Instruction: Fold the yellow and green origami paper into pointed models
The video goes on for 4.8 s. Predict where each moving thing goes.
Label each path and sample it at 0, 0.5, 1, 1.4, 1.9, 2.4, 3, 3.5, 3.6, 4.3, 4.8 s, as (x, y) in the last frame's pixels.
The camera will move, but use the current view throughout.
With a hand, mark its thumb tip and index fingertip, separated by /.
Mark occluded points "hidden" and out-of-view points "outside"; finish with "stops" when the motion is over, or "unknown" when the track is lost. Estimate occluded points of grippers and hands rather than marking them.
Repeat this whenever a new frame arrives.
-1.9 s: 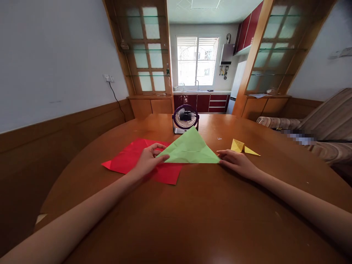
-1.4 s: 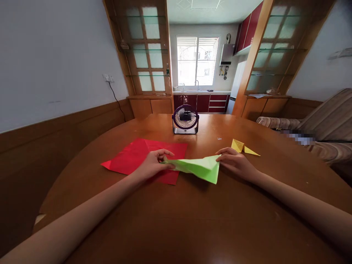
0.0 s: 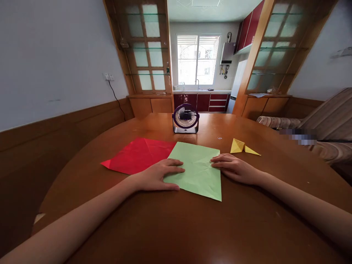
green origami paper: (195, 167) (193, 159) (196, 160) (197, 161) (196, 158) stops
left hand: (178, 188)/(186, 171) (184, 182)/(188, 167) (183, 179)/(189, 177) (184, 184)/(185, 187) (184, 182)/(173, 187) (181, 178)/(170, 182) (181, 183)/(176, 181) (174, 189)/(179, 181) (173, 189)/(181, 180) (181, 185)/(182, 188) (186, 186)/(191, 181)
right hand: (221, 170)/(210, 167) (220, 182)/(207, 174) (224, 179)/(213, 177) (229, 176)/(219, 175) (220, 162)/(228, 169) (211, 154)/(221, 160) (210, 154)/(216, 160) (210, 154)/(216, 160) (210, 154)/(216, 160) (210, 157)/(217, 160) (210, 157)/(217, 161)

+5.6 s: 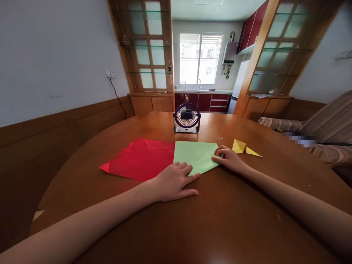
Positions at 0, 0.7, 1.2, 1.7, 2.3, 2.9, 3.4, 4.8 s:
left hand: (198, 194)/(199, 176) (208, 196)/(207, 174) (216, 192)/(213, 171) (206, 188)/(204, 177) (184, 184)/(164, 190) (179, 158)/(179, 150) (175, 154)/(176, 151) unknown
right hand: (211, 158)/(218, 161) (212, 157)/(218, 161) (212, 157)/(218, 160) (212, 157)/(218, 161) (212, 158)/(218, 161) (213, 154)/(217, 158) (221, 154)/(218, 157) (217, 167)/(207, 164)

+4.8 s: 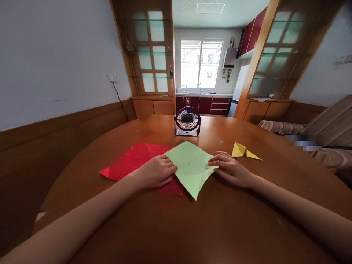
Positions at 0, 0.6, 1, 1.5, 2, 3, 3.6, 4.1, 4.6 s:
green origami paper: (191, 166) (192, 165) (193, 174) (195, 182) (194, 182) (194, 180) (195, 178) (192, 183) (192, 184)
right hand: (216, 170)/(207, 167) (216, 163)/(210, 165) (212, 164)/(209, 161) (206, 158)/(200, 154) (210, 161)/(208, 156) (208, 163)/(204, 154) (215, 164)/(205, 163) (211, 179)/(202, 172) (210, 185)/(198, 173)

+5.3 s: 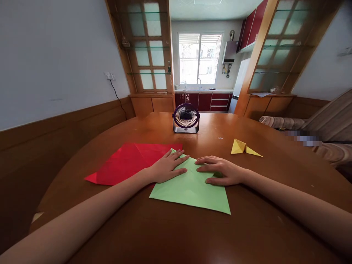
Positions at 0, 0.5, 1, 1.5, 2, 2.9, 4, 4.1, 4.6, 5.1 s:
right hand: (208, 184)/(196, 172) (208, 185)/(195, 174) (209, 177)/(196, 167) (209, 185)/(194, 170) (208, 183)/(195, 171) (209, 184)/(196, 174) (209, 183)/(200, 178) stops

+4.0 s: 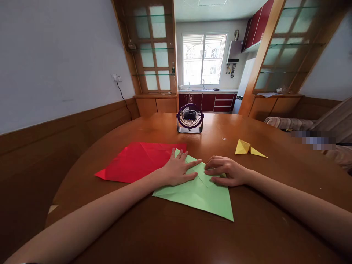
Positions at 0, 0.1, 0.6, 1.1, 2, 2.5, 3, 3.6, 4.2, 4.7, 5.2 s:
green origami paper: (194, 186) (194, 186) (194, 185) (193, 185) (195, 182) (199, 174) (198, 164) (199, 161) (205, 157) stops
red origami paper: (140, 162) (139, 162) (139, 162) (133, 163) (137, 157) (138, 154) stops
left hand: (199, 174)/(201, 160) (200, 175)/(201, 161) (195, 166)/(198, 159) (183, 158)/(187, 153) (168, 154)/(167, 145) (175, 148)/(176, 144) (172, 148)/(175, 144) (171, 154)/(176, 156) (179, 167)/(184, 162) (181, 165)/(183, 162) (181, 160)/(178, 163)
right hand: (213, 182)/(204, 177) (213, 182)/(204, 177) (213, 182)/(205, 178) (213, 181)/(205, 177) (212, 168)/(204, 164) (211, 148)/(209, 152) (202, 141)/(200, 127) (207, 166)/(199, 163) (216, 161)/(210, 161) (216, 165)/(208, 163) (218, 187)/(205, 161)

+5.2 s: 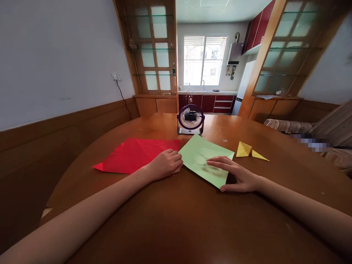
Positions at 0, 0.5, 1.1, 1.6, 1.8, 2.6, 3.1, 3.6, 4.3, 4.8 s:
left hand: (182, 162)/(178, 166) (184, 167)/(181, 169) (187, 176)/(183, 179) (188, 176)/(181, 178) (188, 177)/(182, 176) (187, 177)/(198, 178) (187, 179)/(199, 181) (199, 187)/(204, 178) (214, 191)/(217, 173) (214, 186)/(216, 175)
right hand: (220, 191)/(207, 164) (220, 177)/(208, 168) (223, 168)/(222, 172) (218, 160)/(225, 165) (217, 159)/(224, 164) (216, 159)/(215, 155) (216, 159)/(215, 160) stops

